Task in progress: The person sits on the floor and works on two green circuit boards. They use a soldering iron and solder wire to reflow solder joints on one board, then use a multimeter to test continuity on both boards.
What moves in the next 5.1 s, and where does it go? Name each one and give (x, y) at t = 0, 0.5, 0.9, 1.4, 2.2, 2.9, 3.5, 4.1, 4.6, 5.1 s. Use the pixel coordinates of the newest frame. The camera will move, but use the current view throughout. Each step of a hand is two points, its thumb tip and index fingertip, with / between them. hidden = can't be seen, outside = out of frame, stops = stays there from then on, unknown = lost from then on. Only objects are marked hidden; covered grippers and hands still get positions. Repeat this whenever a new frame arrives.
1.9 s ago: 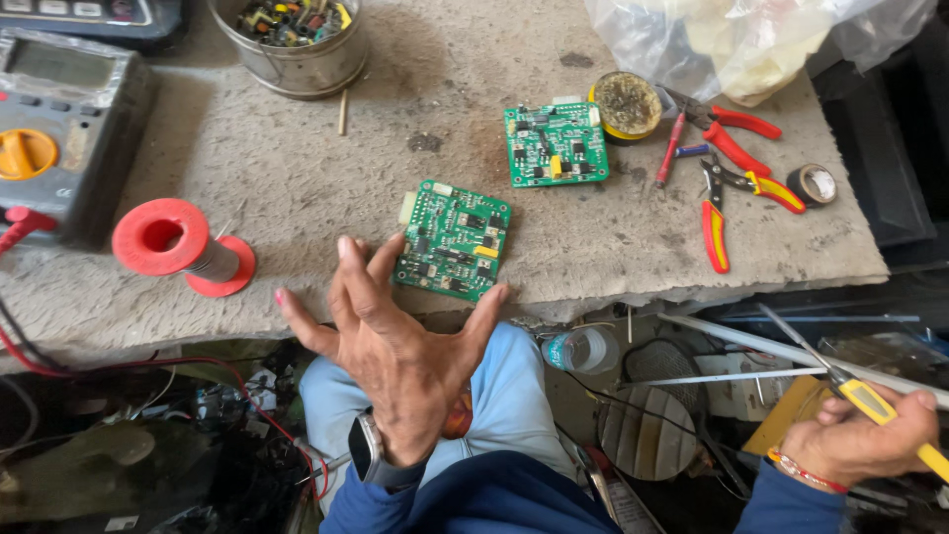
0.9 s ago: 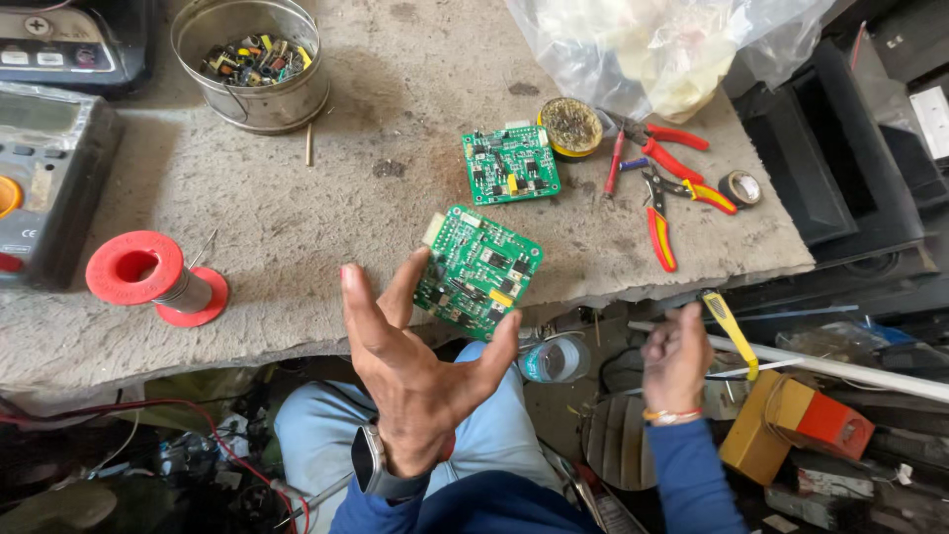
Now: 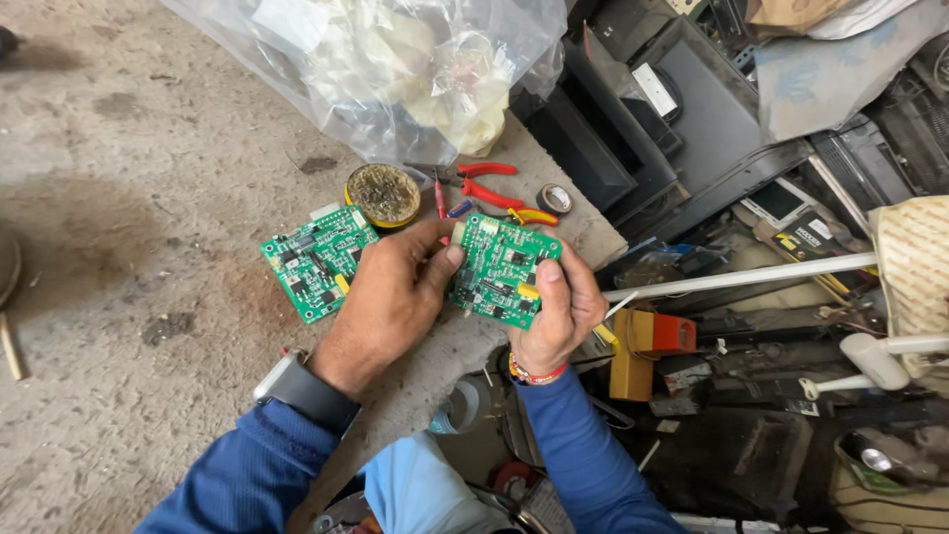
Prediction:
green circuit board: (504, 271) (506, 278) (508, 281) (510, 280) (510, 279) (504, 272) (488, 272) (487, 289) (491, 289) (493, 294)
left hand: (464, 249)/(461, 220) (454, 263)/(454, 246) (455, 264)/(456, 246) (455, 263)/(457, 244) (456, 265)/(454, 249) (448, 264)/(446, 237) (437, 271)/(439, 243) (439, 285)/(453, 233) (443, 285)/(455, 237) (440, 288)/(456, 242)
right hand: (556, 271)/(547, 234) (570, 257)/(536, 237) (572, 267)/(540, 254) (575, 269)/(556, 244) (574, 263)/(554, 245) (565, 264)/(559, 239) (543, 270)/(536, 247) (557, 268)/(532, 260) (564, 259)/(534, 263) (563, 260)/(538, 265)

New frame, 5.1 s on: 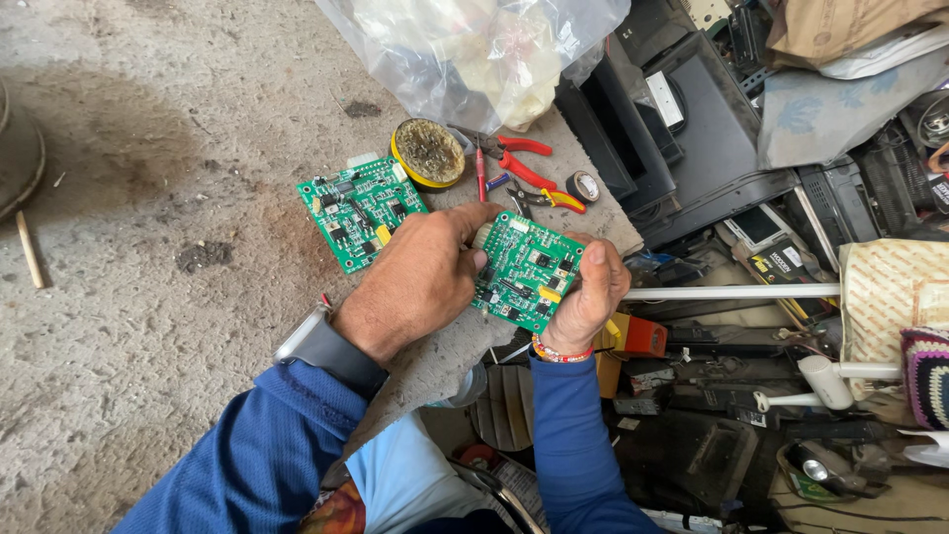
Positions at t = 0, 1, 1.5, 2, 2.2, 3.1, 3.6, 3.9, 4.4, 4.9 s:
left hand: (478, 259)/(499, 215) (478, 261)/(501, 219) (480, 261)/(500, 219) (482, 263)/(500, 221) (478, 263)/(496, 222) (480, 262)/(496, 219) (491, 274)/(515, 226) (500, 286)/(532, 242) (481, 270)/(512, 227) (485, 270)/(512, 225)
right hand: (600, 248)/(569, 250) (601, 253)/(572, 260) (607, 251)/(572, 257) (607, 251)/(571, 256) (604, 249)/(569, 253) (570, 239)/(560, 223) (561, 243)/(553, 236) (572, 251)/(559, 239) (578, 257)/(566, 240) (582, 261)/(569, 246)

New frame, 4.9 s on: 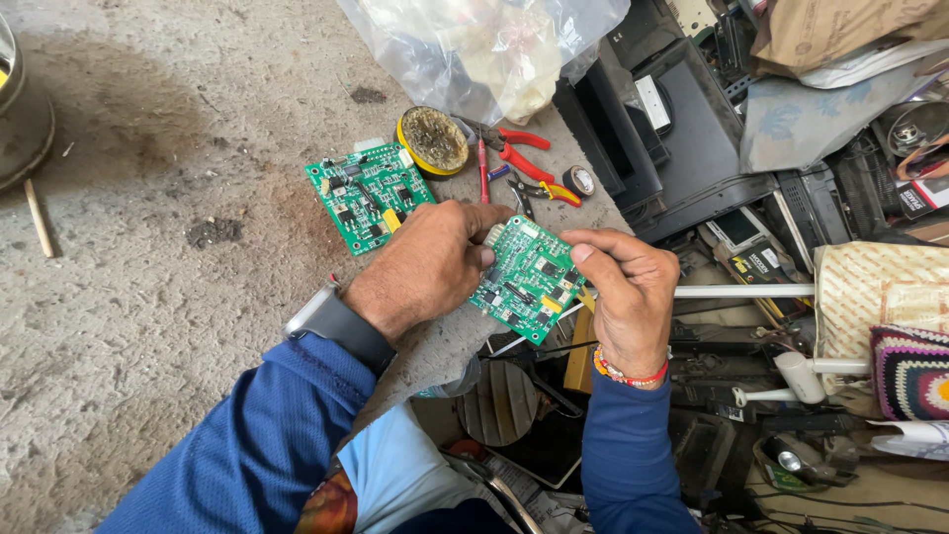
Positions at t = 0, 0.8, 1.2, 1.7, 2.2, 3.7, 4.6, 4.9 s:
green circuit board: (526, 279) (527, 279) (526, 279) (528, 283) (479, 295) (289, 325) (300, 338) (300, 336)
green circuit board: (371, 196) (371, 196) (371, 196) (371, 196) (371, 196) (387, 198) (414, 198) (376, 201)
left hand: (486, 258)/(513, 214) (491, 260)/(517, 219) (490, 263)/(517, 222) (488, 260)/(516, 217) (480, 268)/(454, 216) (347, 346)/(147, 329) (358, 354)/(149, 345) (360, 355)/(148, 337)
right hand: (581, 250)/(569, 236) (571, 252)/(567, 238) (570, 252)/(564, 237) (576, 260)/(571, 242) (526, 280)/(542, 241) (421, 245)/(397, 122) (438, 176)/(428, 128) (420, 175)/(373, 137)

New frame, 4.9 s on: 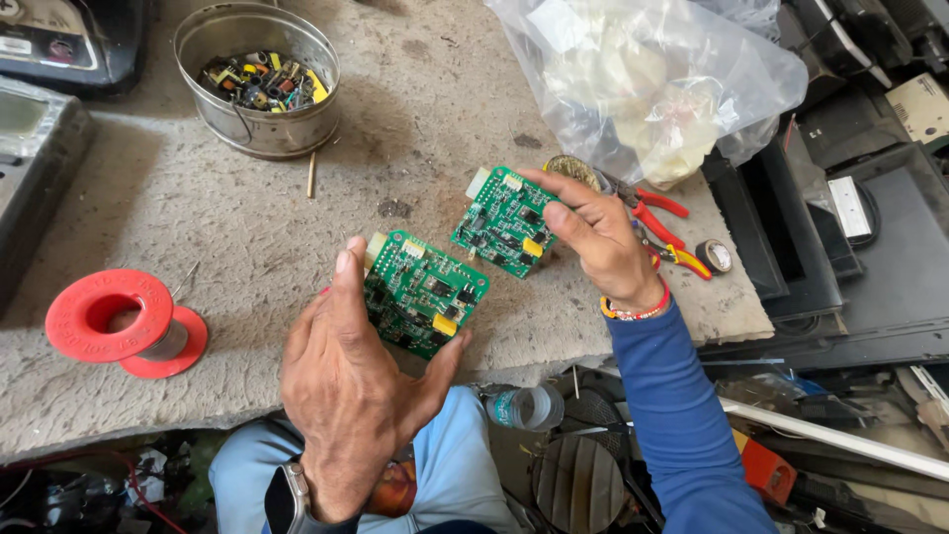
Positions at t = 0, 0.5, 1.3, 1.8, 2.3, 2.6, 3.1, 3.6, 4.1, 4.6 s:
green circuit board: (421, 295) (490, 285) (491, 276) stops
green circuit board: (509, 221) (515, 215) (536, 227) (542, 223) stops
left hand: (459, 335)/(339, 252) (518, 329)/(405, 236) (523, 320)/(425, 236) (522, 321)/(428, 235) stops
right hand: (549, 208)/(521, 173) (562, 204)/(530, 183) (586, 217)/(561, 191) (585, 211)/(565, 186) (591, 212)/(570, 184) (592, 211)/(569, 184) (590, 212)/(570, 184) stops

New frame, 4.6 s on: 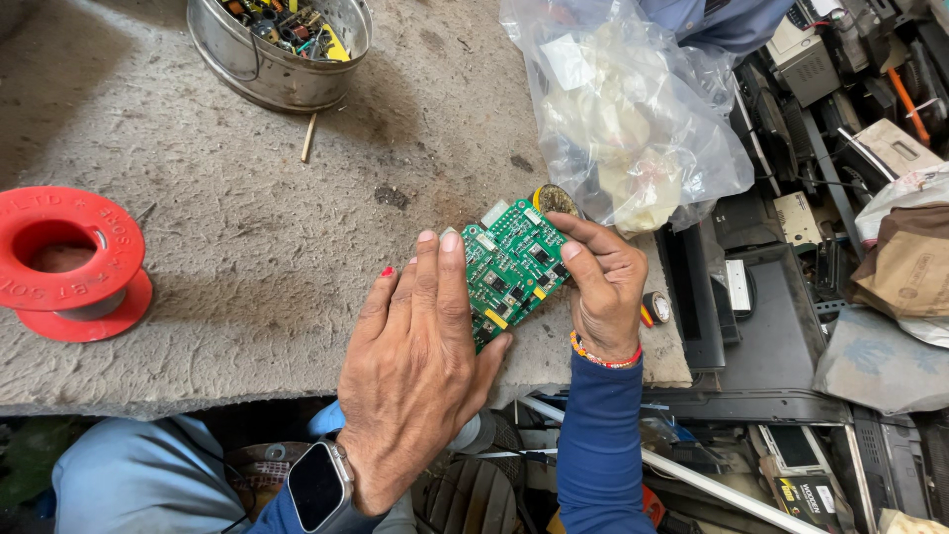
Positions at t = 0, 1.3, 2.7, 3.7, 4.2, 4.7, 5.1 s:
green circuit board: (485, 288) (486, 291) (485, 293) (485, 305) (371, 261) (352, 275) (352, 275)
green circuit board: (528, 248) (528, 252) (526, 253) (526, 247) (480, 290) (472, 313) (472, 313)
left hand: (502, 342)/(441, 234) (503, 347)/(442, 238) (505, 351)/(439, 241) (503, 346)/(422, 241) (396, 300)/(307, 160) (191, 530)/(184, 511) outside
right hand: (568, 246)/(556, 218) (564, 255)/(556, 223) (563, 255)/(555, 221) (563, 246)/(554, 214) (523, 257)/(510, 235) unknown

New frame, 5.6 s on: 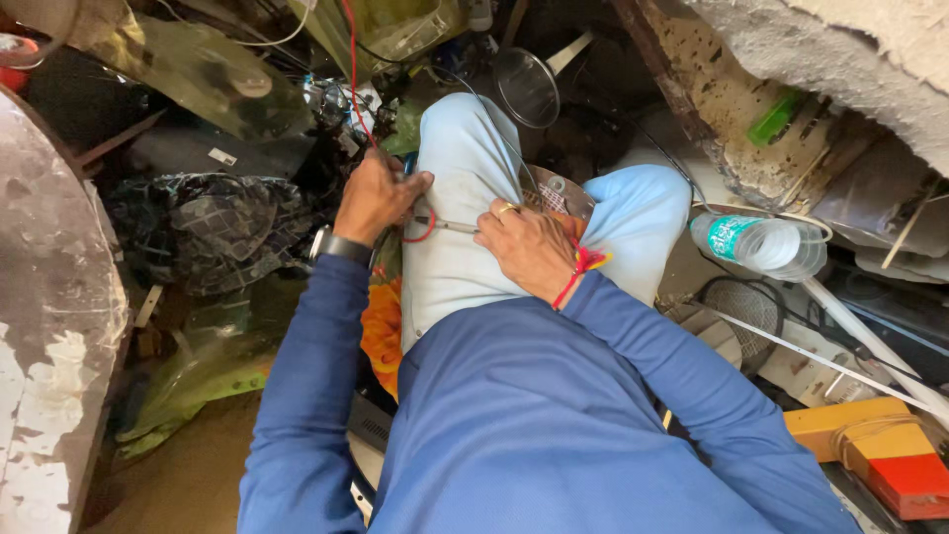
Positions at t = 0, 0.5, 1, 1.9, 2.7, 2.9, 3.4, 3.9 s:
green circuit board: outside outside outside outside (943, 29) (917, 35) (900, 36) (891, 37)
red-tipped multimeter probe: (452, 225) (436, 199) (492, 257) (734, 175) (837, 165) (820, 168) (826, 157) (817, 162)
black-tipped multimeter probe: hidden (574, 226) (577, 225) outside outside outside outside outside
left hand: (432, 176)/(409, 189) (438, 207)/(439, 152) (482, 287)/(523, 221) (896, 225)/outside outside outside outside outside
right hand: (475, 243)/(483, 229) (585, 252)/(564, 221) (622, 272)/(587, 241) outside outside outside outside outside

